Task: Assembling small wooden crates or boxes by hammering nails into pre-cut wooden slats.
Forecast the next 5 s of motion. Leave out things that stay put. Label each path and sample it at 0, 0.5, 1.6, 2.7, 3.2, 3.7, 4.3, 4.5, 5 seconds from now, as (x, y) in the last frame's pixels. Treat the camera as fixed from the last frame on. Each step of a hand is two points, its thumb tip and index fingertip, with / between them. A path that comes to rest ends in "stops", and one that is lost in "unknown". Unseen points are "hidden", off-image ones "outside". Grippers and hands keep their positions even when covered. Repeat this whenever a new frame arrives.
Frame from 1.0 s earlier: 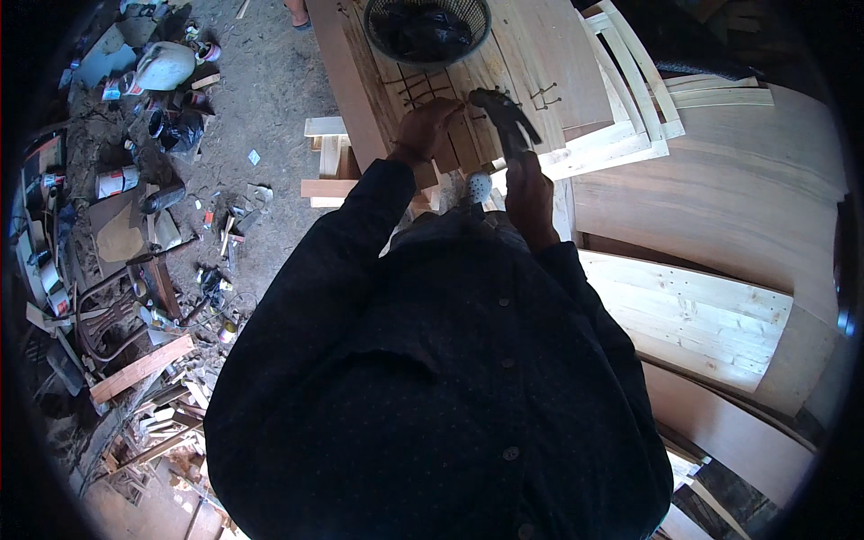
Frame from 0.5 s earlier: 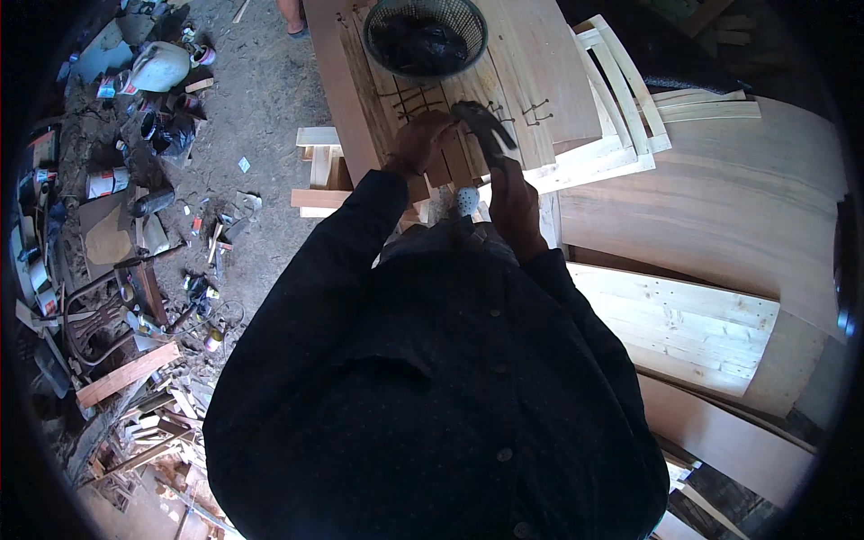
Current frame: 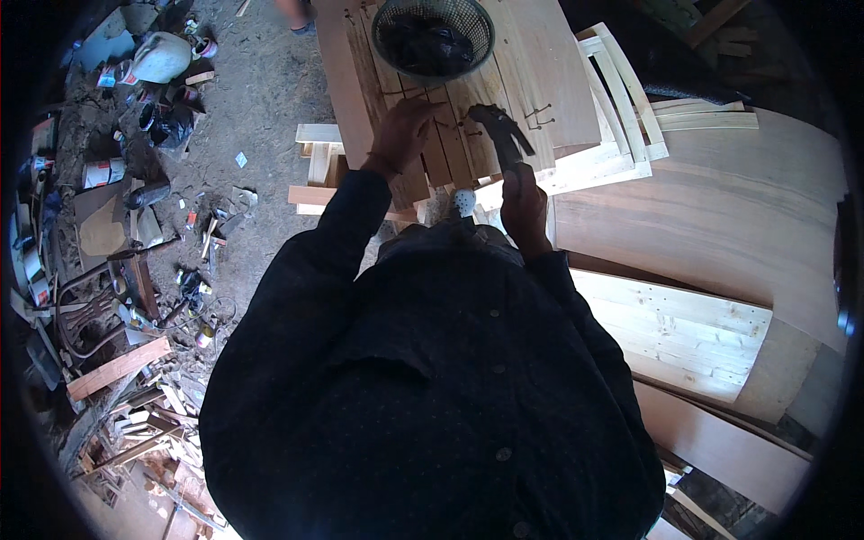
claw hammer: (501, 132) (481, 133) (507, 146) (493, 147) (486, 151) (490, 156) (508, 168) (511, 165) (500, 162)
dark metal nail: hidden (424, 102) (454, 130) (458, 134) (459, 136) (458, 127) stops
dark metal nail: hidden hidden (429, 107) (429, 107) (429, 107) (429, 107) (421, 115) (419, 126) (416, 125)
left hand: (433, 123)/(441, 111) (417, 116)/(421, 108) (452, 132)/(449, 127) (458, 144)/(456, 135) (456, 142)/(456, 133) (437, 136)/(439, 125) (403, 121)/(398, 118) (405, 134)/(402, 128) (410, 124)/(410, 121)
right hand: (506, 173)/(509, 165) (495, 165)/(497, 163) (515, 185)/(509, 185) (499, 186)/(502, 178) (496, 187)/(500, 179) (500, 196)/(504, 187) (512, 205)/(512, 199) (515, 200)/(513, 196) (507, 197)/(508, 194)

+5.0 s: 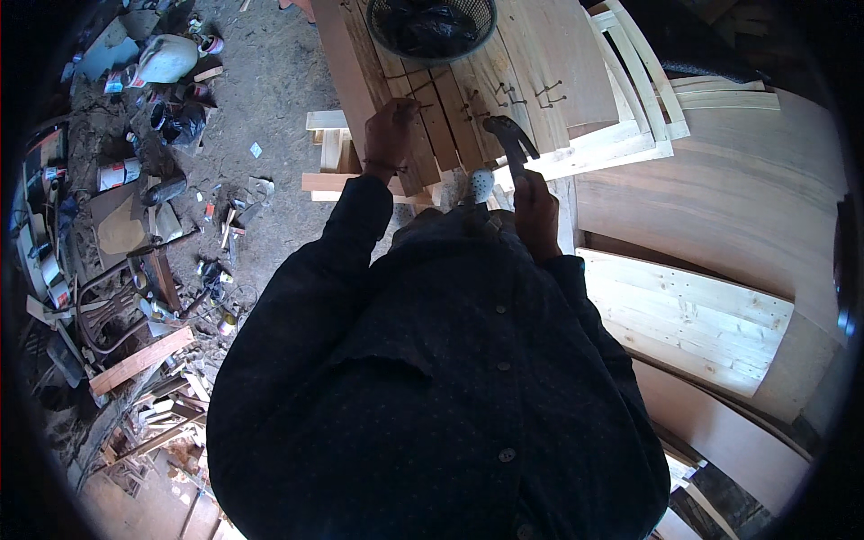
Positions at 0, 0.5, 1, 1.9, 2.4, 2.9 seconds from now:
claw hammer: (510, 142) (507, 143) (491, 118) (455, 97) (464, 86) (461, 88)
left hand: (414, 106)/(414, 103) (413, 106)/(414, 105) (420, 107)/(423, 102) (426, 108)/(427, 100) (431, 111)/(431, 102) (410, 112)/(421, 95)
right hand: (518, 178)/(520, 175) (518, 177)/(516, 173) (500, 161)/(503, 154) (476, 133)/(477, 128) (477, 130)/(480, 124) (478, 127)/(484, 126)

